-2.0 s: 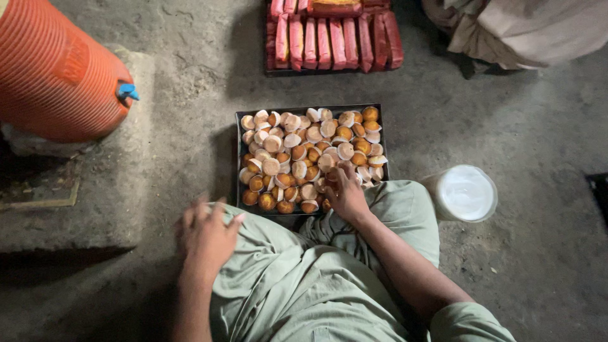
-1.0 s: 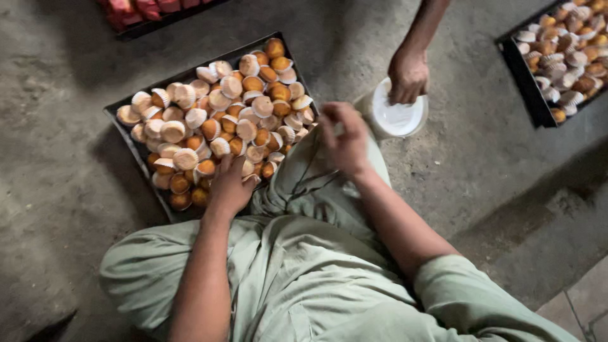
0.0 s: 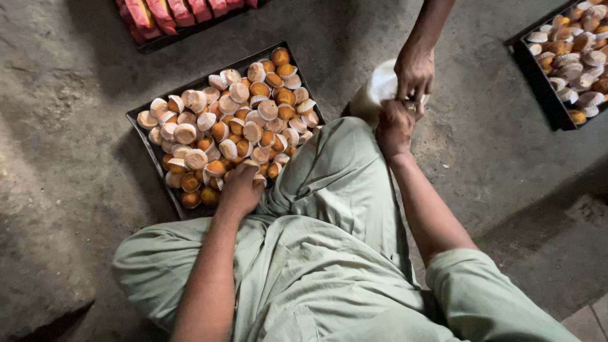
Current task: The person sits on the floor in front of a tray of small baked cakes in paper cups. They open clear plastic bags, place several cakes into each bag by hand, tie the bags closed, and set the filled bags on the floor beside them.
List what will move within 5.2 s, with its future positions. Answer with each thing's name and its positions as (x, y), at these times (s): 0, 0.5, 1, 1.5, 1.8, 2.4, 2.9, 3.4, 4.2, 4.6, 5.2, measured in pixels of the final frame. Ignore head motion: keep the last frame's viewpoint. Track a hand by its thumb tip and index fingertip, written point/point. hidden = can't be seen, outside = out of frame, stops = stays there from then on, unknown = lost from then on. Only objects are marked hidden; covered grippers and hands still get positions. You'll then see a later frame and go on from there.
clear plastic bag: hidden hidden hidden hidden hidden (262, 126) (257, 169) (270, 180) (155, 185) (170, 159) (289, 173)
bunch of clear plastic bags: hidden hidden (240, 49) (240, 49) (231, 55) (261, 125) (259, 173) (272, 185) (240, 200) (250, 205) (257, 203)
left hand: (262, 183)/(256, 166) (262, 183)/(258, 172) (261, 181)/(259, 173) (277, 187)/(270, 176) (278, 182)/(274, 171) (262, 156)/(221, 125) (231, 162)/(225, 164) (264, 184)/(260, 173) (97, 205)/(104, 206) (176, 169)/(177, 175) (277, 189)/(265, 168)
right hand: (384, 110)/(381, 103) (400, 100)/(404, 92) (376, 86)/(384, 80) (260, 67)/(256, 45) (243, 46)/(229, 24) (267, 94)/(266, 97) (269, 135)/(274, 139) (271, 174)/(262, 163) (264, 205)/(267, 196) (259, 217)/(267, 209) (304, 159)/(307, 157)

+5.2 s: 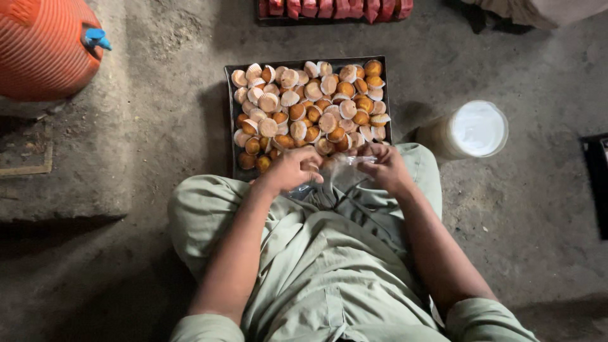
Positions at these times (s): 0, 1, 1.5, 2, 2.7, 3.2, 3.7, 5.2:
clear plastic bag: (340, 173) (325, 148) (313, 164) (329, 172) (278, 98) (285, 88) (303, 94) (289, 128)
stack of small cakes in paper cups: hidden hidden hidden hidden hidden (334, 111) (360, 122) (325, 152)
left hand: (325, 182)/(321, 159) (274, 130)/(274, 128) (288, 154)/(290, 156) (329, 173)/(333, 163) (322, 125)/(309, 103) (296, 118)/(292, 119) (329, 124)/(325, 98) (315, 142)/(323, 134)
right hand: (357, 166)/(361, 165) (375, 136)/(385, 131) (342, 171)/(343, 161) (328, 191)/(332, 168) (339, 118)/(344, 98) (326, 118)/(337, 100) (354, 120)/(372, 110) (325, 163)/(336, 140)

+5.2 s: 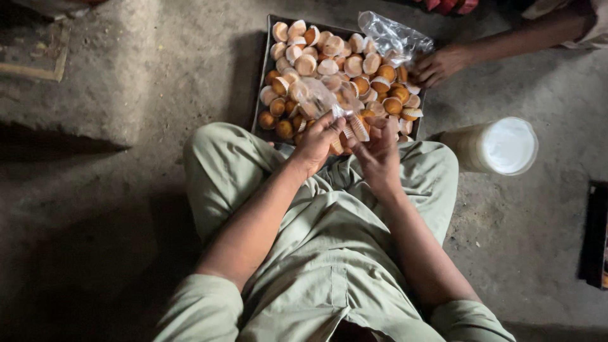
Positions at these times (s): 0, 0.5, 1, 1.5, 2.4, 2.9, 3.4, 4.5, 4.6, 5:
clear plastic bag: (318, 98) (317, 129) (355, 132) (351, 133) (297, 80) (288, 77) (286, 80) (360, 115) (370, 104) (390, 168)
stack of small cakes in paper cups: (350, 131) (385, 137) hidden hidden (295, 84) (287, 78) (285, 81) hidden hidden (382, 169)
left hand: (342, 119)/(351, 113) (299, 134)/(301, 129) (344, 149)/(362, 136) (325, 143)/(347, 131) (277, 88)/(283, 64) (268, 89)/(273, 63) (268, 93)/(271, 65) (352, 120)/(366, 103) (367, 120)/(387, 103) (480, 216)/(475, 212)
right hand: (349, 143)/(366, 122) (370, 151)/(400, 124) (341, 161)/(335, 146) (344, 165)/(338, 157) (332, 122)/(339, 113) (325, 111)/(324, 94) (321, 75)/(326, 52) (361, 139)/(351, 118) (367, 135)/(360, 124) (410, 191)/(423, 175)

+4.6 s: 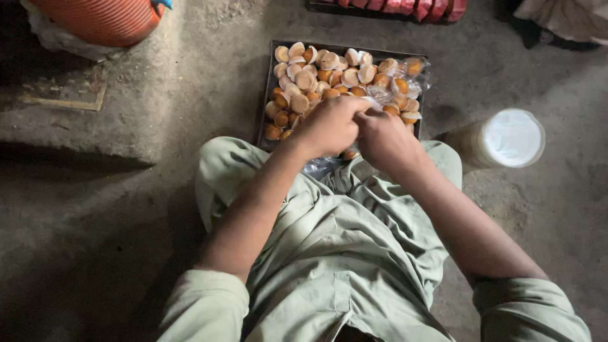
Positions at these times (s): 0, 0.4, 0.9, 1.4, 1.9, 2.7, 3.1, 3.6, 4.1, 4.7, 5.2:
clear plastic bag: (361, 106) (389, 168) (400, 189) (410, 203) (369, 201) (368, 183) (409, 162) (419, 179) (425, 188) (420, 190) (180, 172)
stack of small cakes in paper cups: hidden (382, 170) (391, 191) (380, 192) (370, 194) (369, 175) (410, 156) hidden hidden (419, 192) (181, 170)
left hand: (357, 120)/(376, 104) (484, 210)/(480, 206) (475, 229)/(473, 232) (417, 198)/(426, 191) (356, 216)/(356, 184) (359, 194)/(367, 183) (398, 193)/(396, 189) (429, 213)/(446, 180) (423, 213)/(454, 192) (421, 177)/(425, 169) (142, 152)/(146, 149)
right hand: (362, 137)/(355, 127) (411, 189)/(422, 172) (423, 221)/(429, 198) (436, 236)/(435, 226) (392, 225)/(387, 208) (390, 214)/(389, 192) (405, 202)/(409, 173) (446, 200)/(454, 198) (426, 225)/(417, 204) (455, 189)/(460, 176) (426, 170)/(436, 168)

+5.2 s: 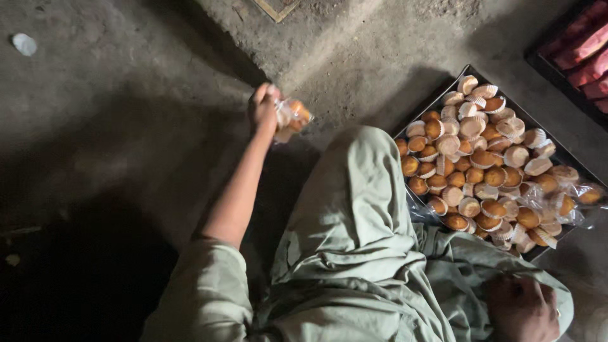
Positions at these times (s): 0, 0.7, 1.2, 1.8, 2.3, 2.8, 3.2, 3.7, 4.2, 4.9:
clear plastic bag: (291, 118) (279, 105) stops
clear plastic bag: (556, 201) (556, 201) (556, 201) (556, 201) (556, 201) (556, 201) (524, 193) (494, 205) (433, 206) (437, 197)
stack of small cakes in paper cups: (293, 116) (282, 102) stops
left hand: (276, 78)/(280, 77) (337, 107)/(342, 103) unknown
right hand: (500, 285)/(511, 291) (493, 269)/(503, 270) (486, 267)/(493, 268) (484, 264)/(492, 266) (482, 262)/(490, 267) (482, 243)/(495, 242) (448, 188)/(464, 185) (541, 225)/(541, 216) (445, 219)/(467, 207) (433, 226)/(451, 198)

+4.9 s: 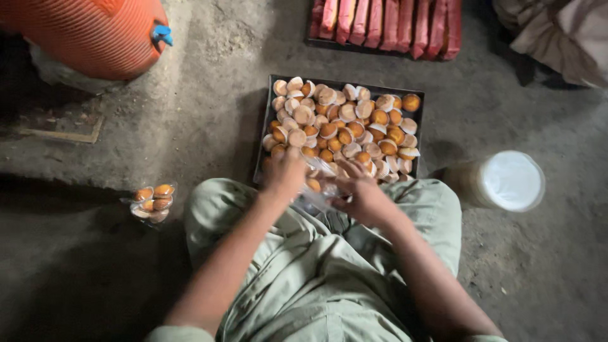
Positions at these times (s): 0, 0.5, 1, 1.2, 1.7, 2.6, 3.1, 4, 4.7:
clear plastic bag: (318, 182) (248, 99) (268, 103) (307, 109) (329, 130) (347, 206) (372, 188) (317, 162) (288, 121)
stack of small cakes in paper cups: hidden (341, 129) (342, 125) (348, 133) (350, 161) (351, 188) (338, 178) (317, 162) (291, 137)
left hand: (298, 155)/(295, 148) (289, 131)/(272, 111) (304, 142)/(298, 132) (327, 143)/(330, 132) (332, 162)/(335, 149) (329, 182)/(339, 172) (362, 171)/(376, 166) (299, 154)/(313, 144) (270, 134)/(279, 120)
right hand: (335, 204)/(330, 174) (339, 138)/(345, 129) (330, 134)/(344, 119) (336, 144)/(360, 129) (356, 167)/(363, 152) (351, 206)/(358, 181) (360, 191)/(349, 176) (354, 144)/(345, 138) (346, 123)/(355, 114)

